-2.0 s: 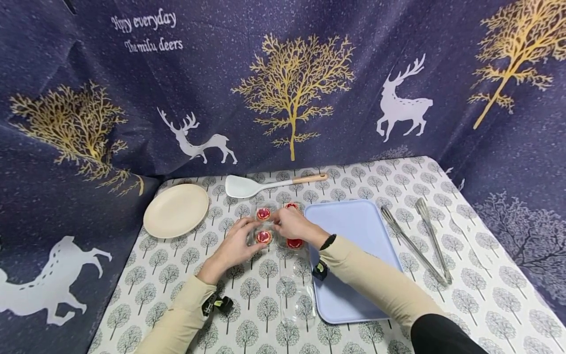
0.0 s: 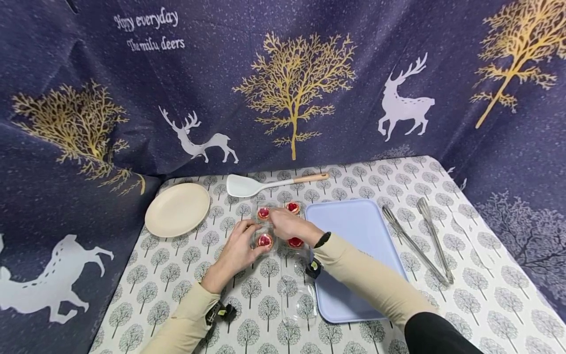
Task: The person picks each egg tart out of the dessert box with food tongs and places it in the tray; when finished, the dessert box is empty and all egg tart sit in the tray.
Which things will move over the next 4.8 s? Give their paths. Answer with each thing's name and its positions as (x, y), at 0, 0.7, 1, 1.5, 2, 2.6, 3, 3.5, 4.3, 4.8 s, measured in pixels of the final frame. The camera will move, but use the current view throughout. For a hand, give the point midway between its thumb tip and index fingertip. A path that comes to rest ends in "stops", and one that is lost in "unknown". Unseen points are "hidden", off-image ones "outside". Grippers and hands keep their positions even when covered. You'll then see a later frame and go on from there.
right hand: (274, 228) (275, 229) (273, 228) (271, 228) (270, 229) (272, 230) (272, 230) (272, 231) (270, 237) (271, 244)

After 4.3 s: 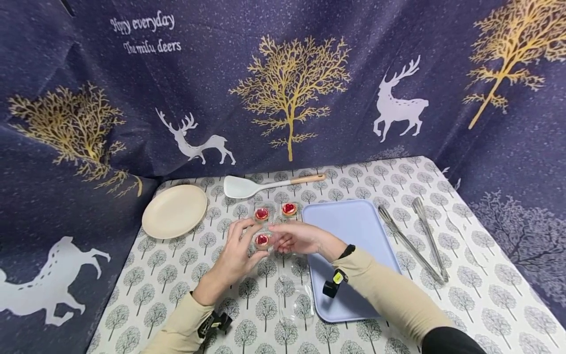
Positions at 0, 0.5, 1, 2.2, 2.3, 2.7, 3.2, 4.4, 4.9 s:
clear plastic dessert box lid: (262, 238) (261, 242) (261, 246) (260, 266) (260, 266) (261, 268) stops
left hand: (263, 241) (257, 244) (256, 247) (257, 266) (257, 266) (257, 268) (258, 270) (253, 253) (251, 231)
right hand: (267, 238) (268, 244) (267, 251) (263, 266) (263, 266) (262, 269) (263, 271) (267, 239) (269, 219)

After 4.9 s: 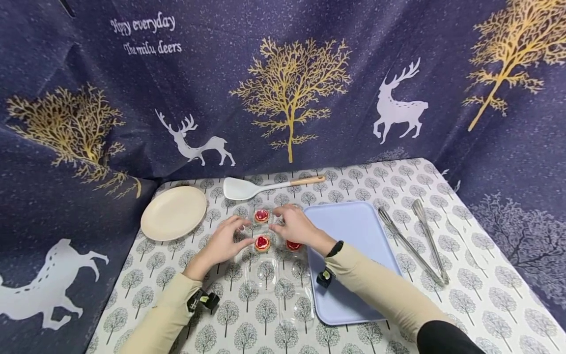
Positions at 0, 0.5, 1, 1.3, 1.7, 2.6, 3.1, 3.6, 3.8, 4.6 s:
left hand: (252, 233) (252, 221) (253, 213) (254, 209) (256, 205) (258, 205) stops
right hand: (269, 220) (267, 211) (266, 206) (269, 204) stops

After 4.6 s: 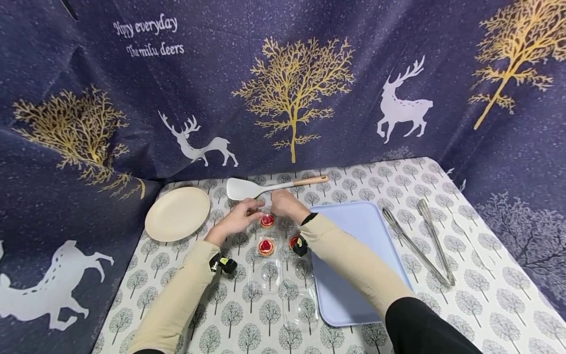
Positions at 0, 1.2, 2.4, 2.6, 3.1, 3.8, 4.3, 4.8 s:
clear plastic dessert box lid: (266, 215) (267, 216) (267, 216) (267, 218) (267, 221) (267, 227) (268, 236) (267, 248)
left hand: (263, 210) (262, 210) (262, 214) (261, 216) (261, 223) (262, 236) (263, 247) (262, 247)
right hand: (274, 208) (277, 206) (273, 211) (274, 214) (272, 216) (273, 228) (276, 238) (274, 250)

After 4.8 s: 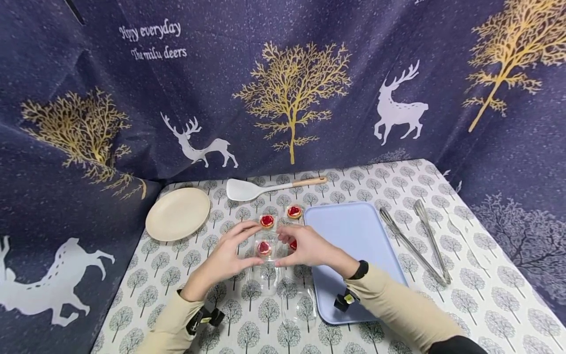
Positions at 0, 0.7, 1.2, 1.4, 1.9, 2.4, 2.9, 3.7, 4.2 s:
clear plastic dessert box lid: (266, 246) (265, 270) (263, 288) (264, 294) (263, 305) (263, 310) stops
left hand: (261, 245) (260, 269) (260, 288) (260, 294) (259, 306) (260, 311) (261, 314) (261, 314) (262, 302)
right hand: (274, 248) (268, 270) (267, 288) (267, 294) (266, 306) (266, 311) (267, 315) (268, 318) (279, 292)

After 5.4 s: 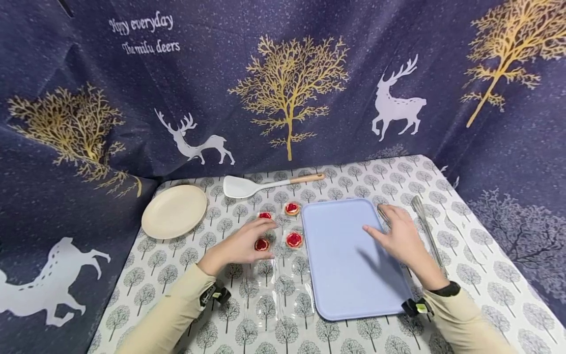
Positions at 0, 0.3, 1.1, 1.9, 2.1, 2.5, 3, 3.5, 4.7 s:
metal food tongs: (425, 238) (425, 238) (425, 238) (417, 239) (418, 239) (417, 237) (406, 228) (377, 222) (333, 227)
left hand: (274, 241) (279, 236) (288, 234) stops
right hand: (373, 217) (386, 216) (408, 219) (411, 225) (411, 227) (410, 223) (394, 214) (366, 216) (321, 230)

